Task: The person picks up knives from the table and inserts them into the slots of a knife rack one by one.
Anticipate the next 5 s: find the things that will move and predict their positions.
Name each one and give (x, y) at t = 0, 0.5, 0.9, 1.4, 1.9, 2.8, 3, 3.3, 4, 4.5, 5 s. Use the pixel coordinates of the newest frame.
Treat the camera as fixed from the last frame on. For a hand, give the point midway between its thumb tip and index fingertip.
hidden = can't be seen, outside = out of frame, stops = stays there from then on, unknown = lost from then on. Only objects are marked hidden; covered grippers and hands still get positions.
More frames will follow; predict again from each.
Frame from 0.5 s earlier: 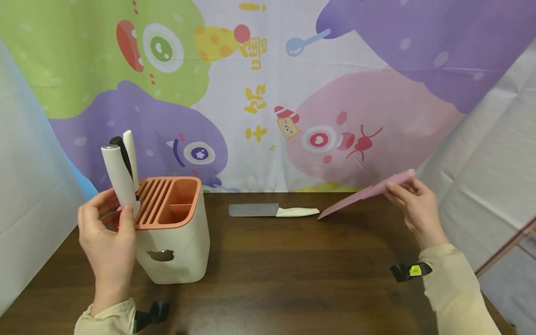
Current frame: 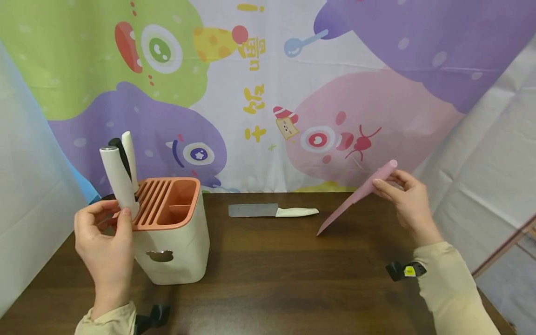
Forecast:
pink cleaver: (355, 197) (348, 201) (339, 207) (325, 216) (313, 224) (289, 239) (284, 243) (280, 244) (279, 248) (279, 247) (270, 242)
left hand: (127, 203) (129, 203) (149, 204) (190, 207) (220, 209) (271, 228) (278, 234) (282, 237) (281, 241) (281, 242) (272, 235)
right hand: (369, 176) (360, 177) (350, 179) (333, 185) (318, 192) (290, 207) (285, 210) (281, 212) (279, 212) (289, 207) (291, 199)

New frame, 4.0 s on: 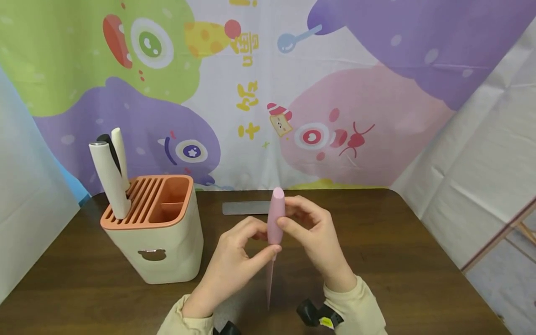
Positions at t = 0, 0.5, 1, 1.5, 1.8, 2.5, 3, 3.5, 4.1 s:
pink cleaver: (273, 246) (272, 244) (263, 239) (242, 228) (232, 221) (192, 208) (175, 201) (160, 199) (155, 197)
left hand: (275, 238) (275, 240) (266, 232) (243, 222) (231, 218) (191, 204) (173, 197) (154, 190) (139, 190)
right hand: (273, 209) (282, 204) (285, 196) (292, 193) (292, 188) (290, 200) (291, 207) (293, 211) (294, 215)

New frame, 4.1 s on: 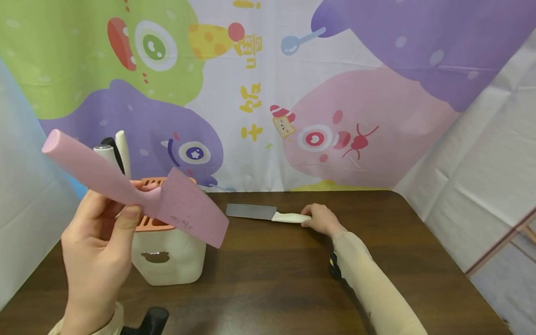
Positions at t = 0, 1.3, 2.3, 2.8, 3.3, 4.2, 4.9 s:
pink cleaver: (159, 200) (105, 188) (67, 182) (75, 185) (83, 188) (124, 195) (132, 197)
cream-handled cleaver with gray blade: (272, 214) (280, 214) (309, 220) (325, 225) hidden hidden hidden
left hand: (143, 193) (67, 189) (45, 188) unknown
right hand: (297, 217) (297, 211) (305, 204) (306, 201) (306, 200) stops

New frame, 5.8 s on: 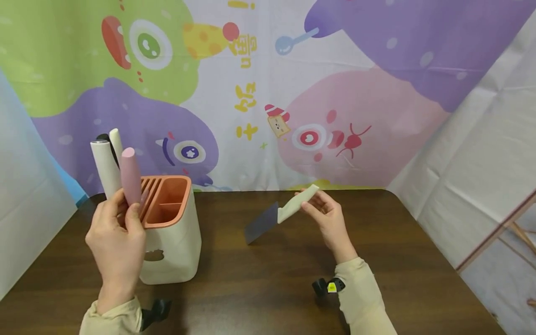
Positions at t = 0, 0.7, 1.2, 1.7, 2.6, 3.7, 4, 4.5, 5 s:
cream-handled cleaver with gray blade: (278, 215) (276, 216) (278, 217) (277, 218) (274, 225) (267, 230) (268, 233) (256, 233) (228, 226)
left hand: (137, 196) (133, 196) (130, 199) (172, 203) (252, 217) (267, 226) (268, 230) (257, 229) (232, 220)
right hand: (297, 195) (294, 197) (291, 192) (284, 191) (273, 193) (266, 200) (267, 202) (277, 204) (280, 209)

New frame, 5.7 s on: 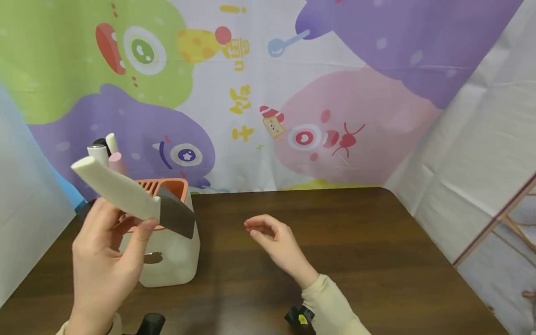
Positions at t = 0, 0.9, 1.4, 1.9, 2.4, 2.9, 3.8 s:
cream-handled cleaver with gray blade: (153, 208) hidden hidden (96, 199) (111, 205) (123, 207) (135, 207)
right hand: (247, 225) (198, 243) (192, 245) stops

